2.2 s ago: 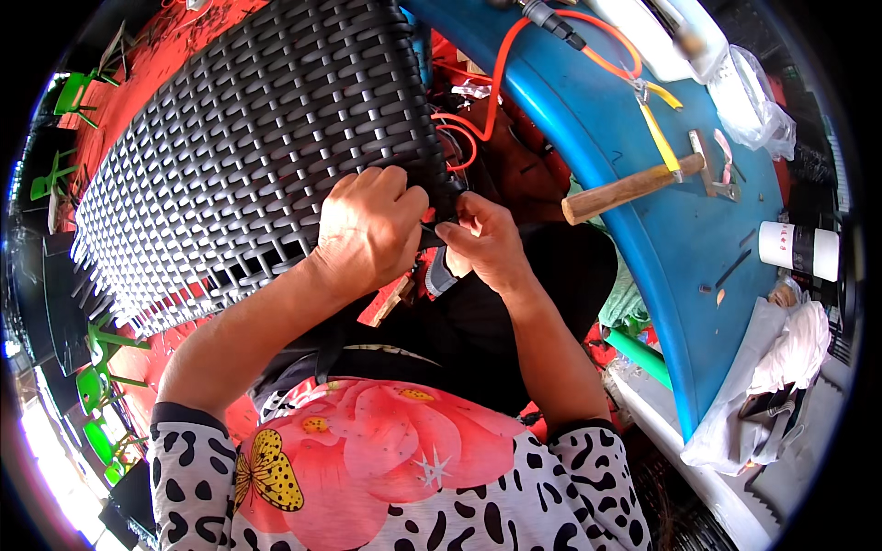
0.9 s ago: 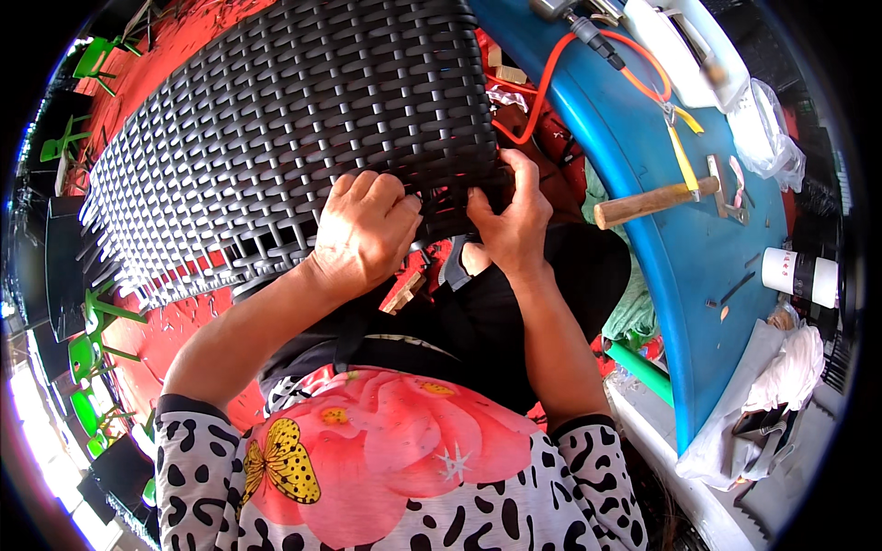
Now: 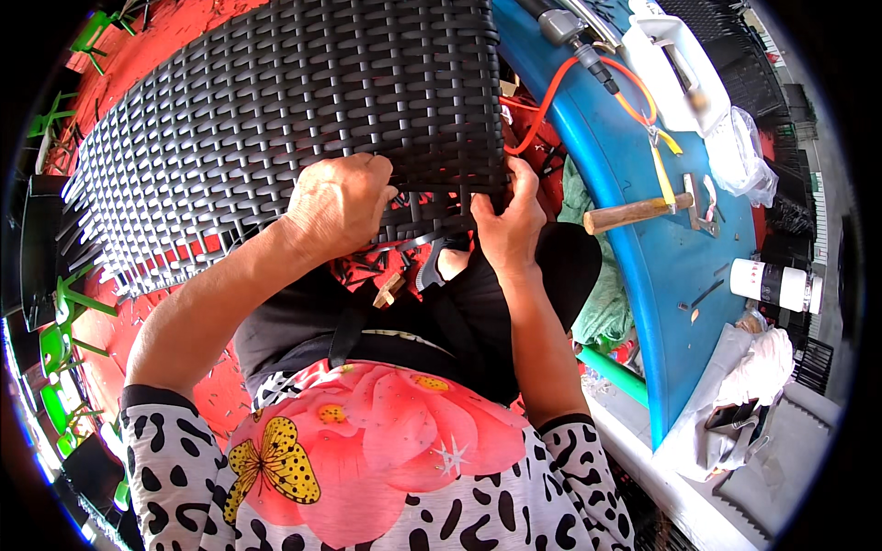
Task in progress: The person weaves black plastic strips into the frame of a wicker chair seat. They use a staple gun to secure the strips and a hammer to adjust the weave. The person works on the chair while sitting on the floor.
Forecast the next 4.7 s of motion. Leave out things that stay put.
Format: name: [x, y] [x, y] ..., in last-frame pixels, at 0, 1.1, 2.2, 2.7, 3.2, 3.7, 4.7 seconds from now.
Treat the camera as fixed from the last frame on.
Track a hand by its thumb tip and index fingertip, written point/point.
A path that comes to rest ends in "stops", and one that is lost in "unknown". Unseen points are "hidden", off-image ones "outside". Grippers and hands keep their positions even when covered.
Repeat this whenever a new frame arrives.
black plastic weaving strip: [430, 189] [435, 242] [436, 239] [436, 241] [444, 203] [437, 202] [431, 199]
left hand: [386, 191]/[372, 189] [230, 340]/[225, 336] [372, 343]/[365, 338] [398, 264]/[400, 256] [422, 247]/[405, 202] [424, 249]/[407, 206] [422, 251]/[397, 201]
right hand: [477, 191]/[509, 158] [433, 319]/[438, 294] [424, 345]/[422, 328] [465, 268]/[468, 261] [470, 216]/[479, 213] [459, 211]/[464, 206] [470, 205]/[452, 193]

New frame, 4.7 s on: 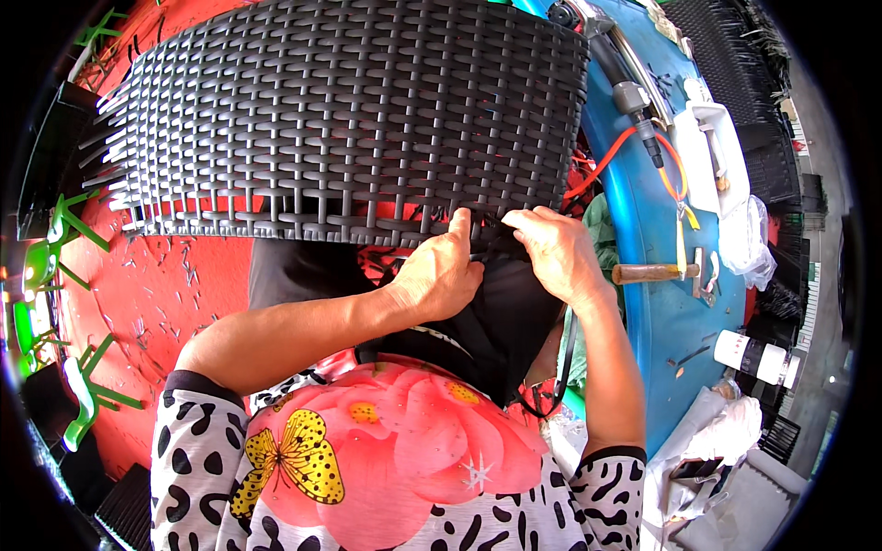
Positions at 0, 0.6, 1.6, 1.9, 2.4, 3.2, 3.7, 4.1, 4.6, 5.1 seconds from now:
black plastic weaving strip: [489, 220] [477, 221] [442, 218] [432, 218] [388, 243] [362, 215] [351, 207] [316, 210] [305, 205] [272, 207]
left hand: [469, 265]/[453, 213] [467, 232]/[461, 231] [439, 259]/[428, 221] [426, 236]/[425, 220] [367, 245]/[374, 232] [351, 223]/[356, 223] [348, 242]/[339, 201] [307, 224]/[311, 222] [295, 228]/[294, 205] [265, 220]/[266, 219]
right hand: [524, 235]/[512, 220] [510, 232]/[501, 223] [456, 227]/[467, 228] [444, 224]/[457, 216] [410, 235]/[409, 222] [374, 216]/[367, 193] [366, 208]/[356, 183] [336, 205]/[320, 181] [318, 207]/[308, 182] [286, 206]/[272, 181]

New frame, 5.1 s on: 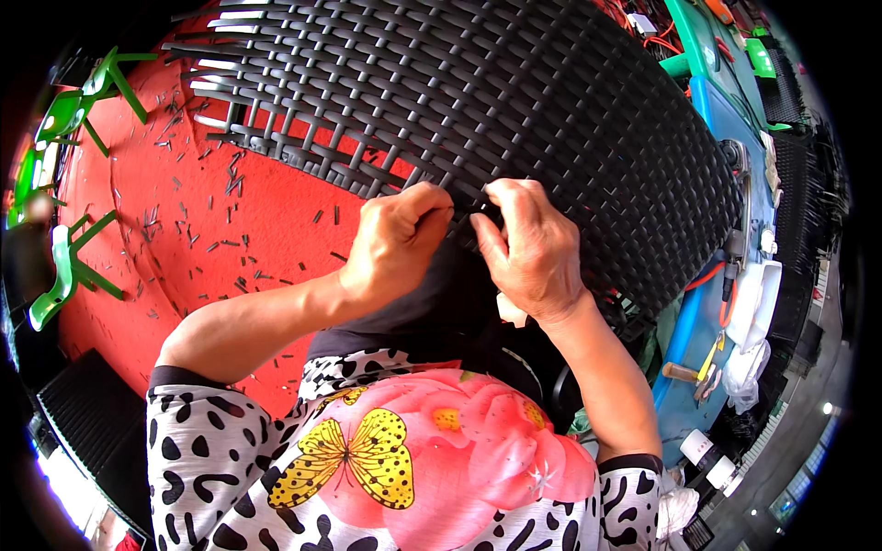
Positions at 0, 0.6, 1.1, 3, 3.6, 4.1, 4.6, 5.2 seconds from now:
black plastic weaving strip: [466, 208] [446, 192] [430, 197] [393, 161] [354, 137] [360, 132] [331, 118] [312, 112]
left hand: [443, 213]/[445, 211] [412, 198]/[410, 194] [367, 183]/[377, 179] [305, 155]/[310, 136] [256, 129]/[255, 126] [275, 150]/[283, 131] [246, 113]/[252, 115] [239, 118]/[239, 106]
right hand: [485, 216]/[495, 190] [447, 200]/[450, 170] [413, 200]/[406, 164] [364, 153]/[356, 120] [308, 132]/[299, 105] [309, 128]/[309, 102] [284, 126]/[277, 94] [269, 108]/[270, 84]

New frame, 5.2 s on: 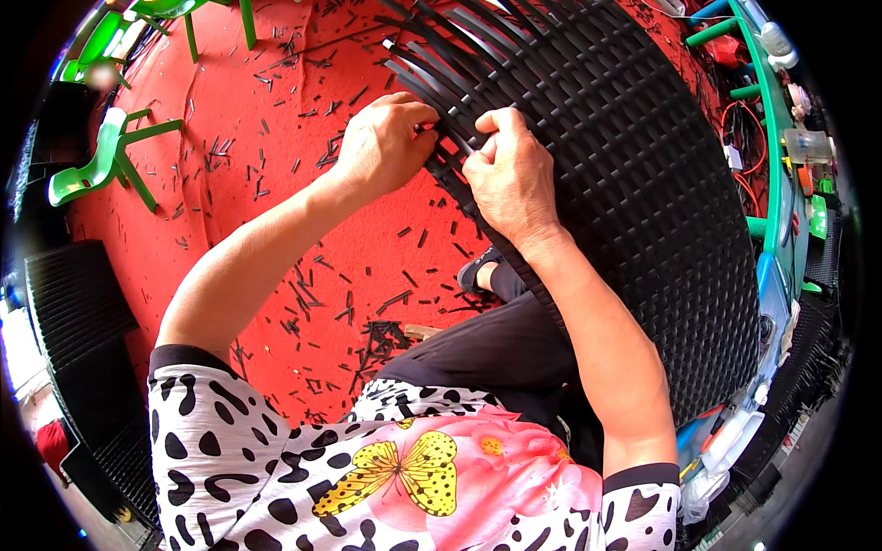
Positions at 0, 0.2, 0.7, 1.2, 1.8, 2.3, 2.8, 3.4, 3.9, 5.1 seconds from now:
black wicker chair seat: [627, 172] [627, 172] [627, 172] [627, 172] [636, 281] [642, 284] [660, 275] [599, 211] [675, 283] [665, 296]
black plastic weaving strip: [458, 141] [456, 139] [462, 208] [520, 288] [492, 285] [499, 276] [515, 269] [512, 248] [531, 278] [522, 278]
left hand: [426, 133]/[430, 118] [424, 131]/[430, 116] [398, 96]/[400, 96] [337, 45]/[340, 49] [310, 19]/[316, 21] [313, 17]/[319, 20] [352, 28]/[361, 29] [364, 49]/[361, 48] [404, 100]/[405, 92] [386, 31]/[391, 40]
right hand: [478, 152]/[487, 127] [473, 148]/[485, 124] [540, 335]/[549, 316] [646, 435]/[654, 435] [642, 438]/[641, 416] [661, 430]/[663, 415] [656, 432]/[660, 414] [660, 433]/[662, 415] [655, 431]/[657, 412] [655, 424]/[656, 412]

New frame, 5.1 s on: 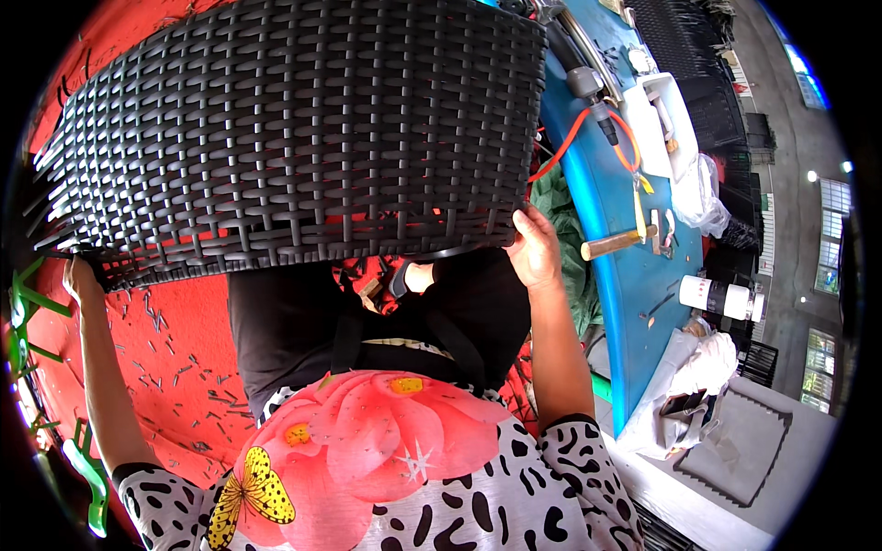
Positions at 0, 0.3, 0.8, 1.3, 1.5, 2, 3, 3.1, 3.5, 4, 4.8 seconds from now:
black wicker chair seat: [303, 138] [301, 138] [297, 135] [296, 132] [295, 126] [285, 135] [256, 139] [254, 136] [246, 131] [236, 123] [229, 120]
black plastic weaving strip: [303, 241] [300, 238] [300, 231] [305, 229] [299, 228] [285, 231] [260, 227] [259, 225] [252, 229] [242, 227] [209, 229]
left hand: [75, 245]/[83, 242] [76, 246]/[84, 240] [80, 247]/[85, 241] [83, 241]/[89, 232] [79, 247]/[84, 240] [81, 247]/[87, 239] [83, 238]/[92, 252] [83, 239]/[92, 255] [86, 237]/[95, 244] [85, 238]/[94, 250] [92, 229]/[98, 228]
right hand: [518, 211]/[505, 200] [515, 224]/[502, 206] [515, 214]/[502, 201] [516, 206]/[510, 202] [505, 205]/[538, 185] [439, 214]/[449, 205] [330, 203]/[334, 196] [317, 211]/[320, 201] [281, 212]/[278, 202] [245, 223]/[236, 198] [206, 264]/[193, 247]

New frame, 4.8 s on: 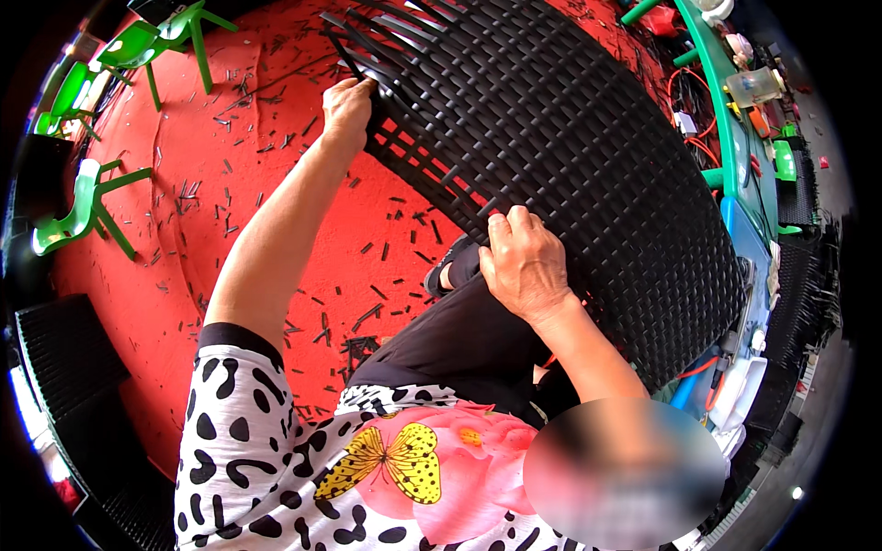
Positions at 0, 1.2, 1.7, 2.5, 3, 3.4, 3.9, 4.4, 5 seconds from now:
black wicker chair seat: [579, 172] [600, 230] [604, 234] [594, 234] [593, 237] [596, 239] [596, 226] [598, 195] [609, 160]
black plastic weaving strip: [475, 209] [486, 262] [592, 330] [596, 342] [594, 340] [598, 342] [595, 337] [598, 344] [602, 352]
left hand: [374, 77]/[379, 85] [294, 52]/[286, 68] [575, 244]/[619, 245] [607, 389]/[630, 389] [605, 386]/[631, 392] [606, 390]/[631, 390] [602, 386]/[632, 388] [608, 372]/[632, 378] [606, 359]/[633, 371]
right hand: [488, 247]/[500, 229] [627, 408]/[631, 404] [639, 390]/[634, 381] [630, 391]/[633, 377] [630, 389]/[630, 375] [630, 391]/[632, 379] [621, 384]/[621, 374] [591, 455]/[603, 454] [494, 431]/[497, 428]

